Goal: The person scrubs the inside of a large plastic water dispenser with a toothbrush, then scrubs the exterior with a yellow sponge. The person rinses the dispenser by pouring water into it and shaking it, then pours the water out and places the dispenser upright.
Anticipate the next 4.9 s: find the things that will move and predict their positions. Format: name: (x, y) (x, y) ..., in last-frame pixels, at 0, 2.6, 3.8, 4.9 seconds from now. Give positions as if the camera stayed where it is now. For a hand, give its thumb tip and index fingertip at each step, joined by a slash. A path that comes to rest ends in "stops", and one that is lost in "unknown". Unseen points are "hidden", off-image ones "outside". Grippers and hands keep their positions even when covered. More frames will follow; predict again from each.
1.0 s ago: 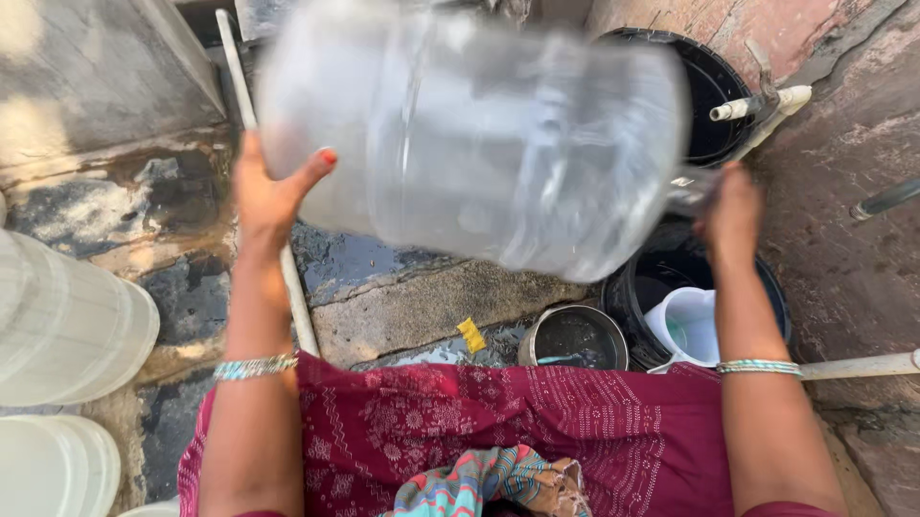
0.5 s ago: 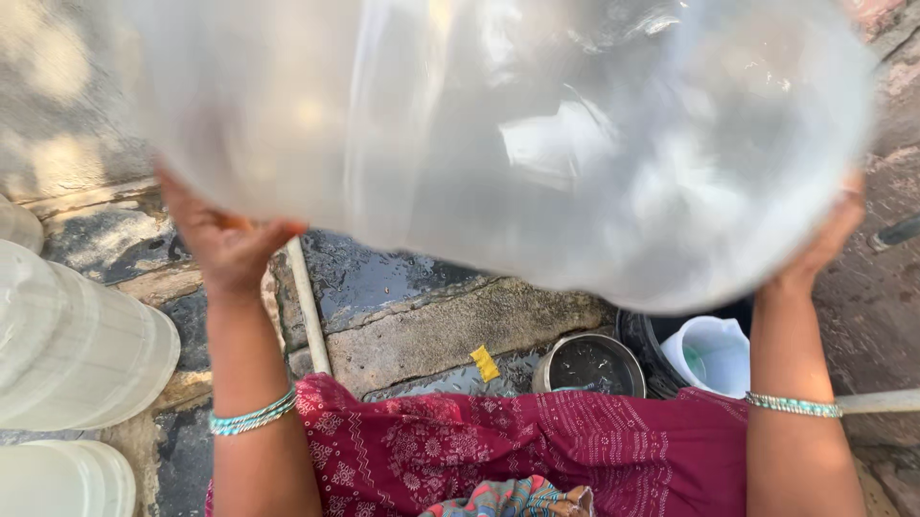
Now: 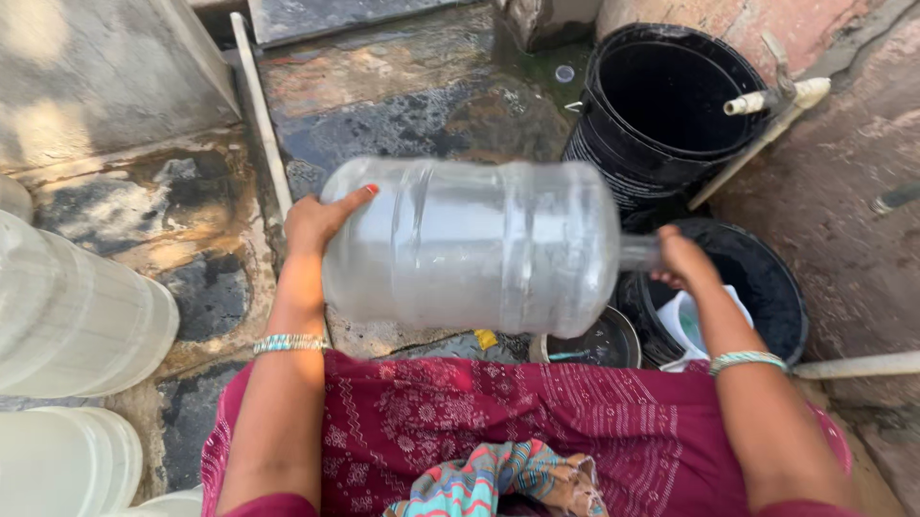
large clear plastic water jug: (471, 247) (661, 88) (659, 238) (562, 219)
right hand: (665, 221)/(653, 260) (577, 199)/(564, 185) (593, 337)/(615, 334) (612, 336)/(612, 337)

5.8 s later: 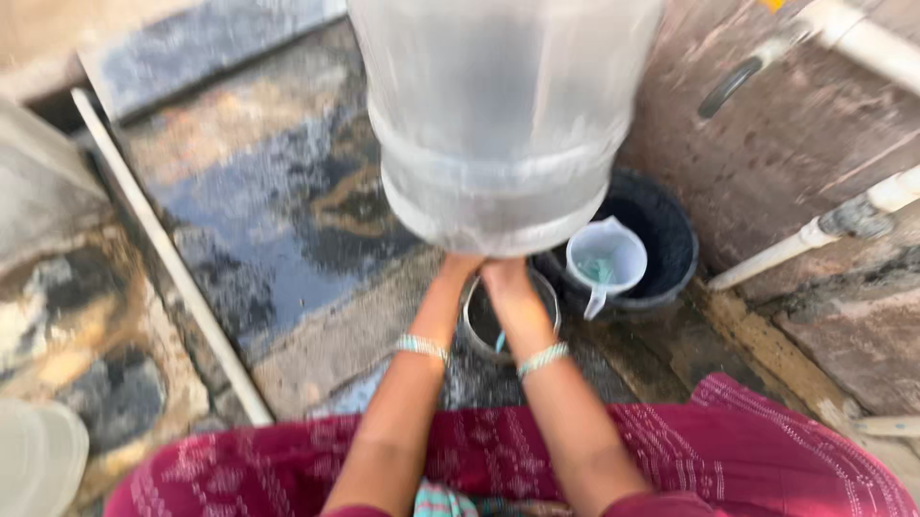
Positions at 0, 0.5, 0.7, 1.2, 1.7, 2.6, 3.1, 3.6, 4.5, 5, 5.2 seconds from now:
large clear plastic water jug: (500, 101) (571, 82) (607, 110) (569, 130) (517, 113) (507, 99) (487, 163) (454, 133) (510, 121) (462, 140) (427, 162)
dark steel wool scrubber: hidden hidden hidden hidden hidden hidden hidden hidden hidden (502, 268) (514, 245)
left hand: (507, 193)/(490, 180) (509, 197)/(495, 189) (522, 212)/(510, 205) (523, 226)/(511, 217) (533, 213)/(517, 193) (516, 223)/(502, 213) (501, 221)/(488, 212) (472, 205)/(458, 194) (499, 232)/(482, 219) (497, 205)/(483, 195) (490, 199)/(479, 189)
right hand: (509, 206)/(489, 199) (520, 206)/(503, 198) (528, 219)/(513, 212) (538, 240)/(524, 234) (527, 237)/(511, 230) (522, 220)/(508, 209) (541, 252)/(525, 242) (516, 245)/(498, 237) (498, 220)/(483, 205) (510, 222)/(496, 212) (524, 223)/(515, 220)

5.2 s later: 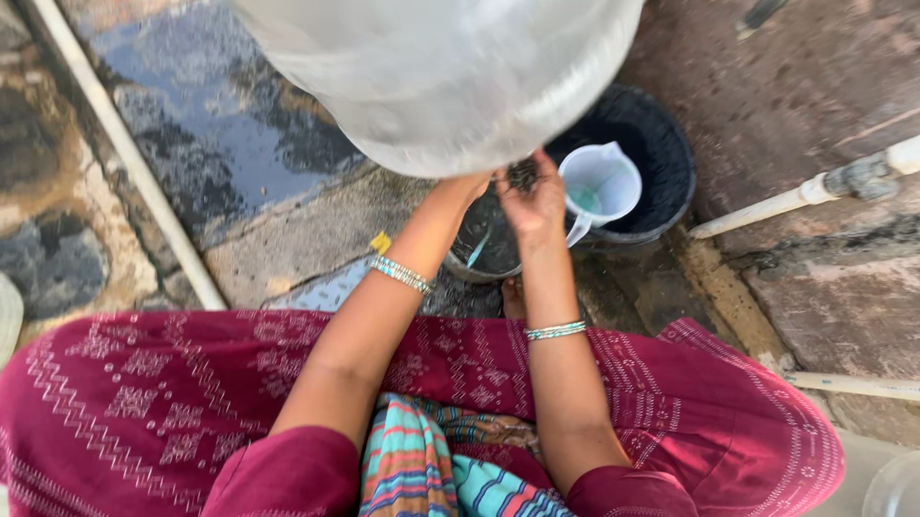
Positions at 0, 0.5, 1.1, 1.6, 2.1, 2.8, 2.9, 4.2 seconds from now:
large clear plastic water jug: (446, 57) (405, 82) (353, 114) (398, 74) (385, 63) (364, 113) (362, 115) (369, 121)
white plastic mug with spout: (598, 184) (598, 184) (598, 184) (621, 167) (592, 179) (608, 53) (584, 19) outside
right hand: (538, 152)/(528, 147) (489, 232)/(509, 219) (545, 205)/(592, 171) (614, 174)/(628, 161) (586, 203)/(585, 204) (599, 78)/(633, 70) (577, 55)/(613, 49) outside

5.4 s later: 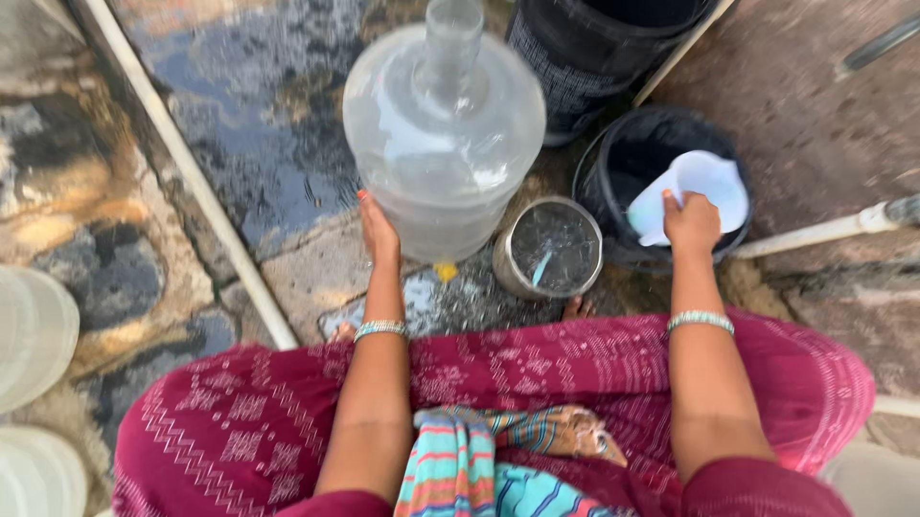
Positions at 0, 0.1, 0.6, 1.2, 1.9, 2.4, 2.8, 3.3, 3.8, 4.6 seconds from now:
large clear plastic water jug: (444, 141) (448, 133) (403, 139) (402, 83) (485, 23) (461, 119) (502, 14) (446, 96) (454, 106) (456, 87)
white plastic mug with spout: (690, 197) (673, 194) (672, 205) stops
left hand: (363, 194)/(363, 197) (372, 208)/(376, 208) (340, 237)/(339, 237) (239, 206)/(239, 169) outside (347, 43)/(291, 45) outside (291, 36)/(240, 40) (333, 37)/(261, 34) (387, 11)/outside
right hand: (666, 183)/(682, 196) (628, 181)/(653, 188) (357, 95)/(398, 53) outside (630, 156)/(608, 148) (647, 160)/(631, 166) (768, 86)/(728, 68) (650, 131)/(627, 133) (651, 153)/(626, 161) (628, 185)/(605, 180)

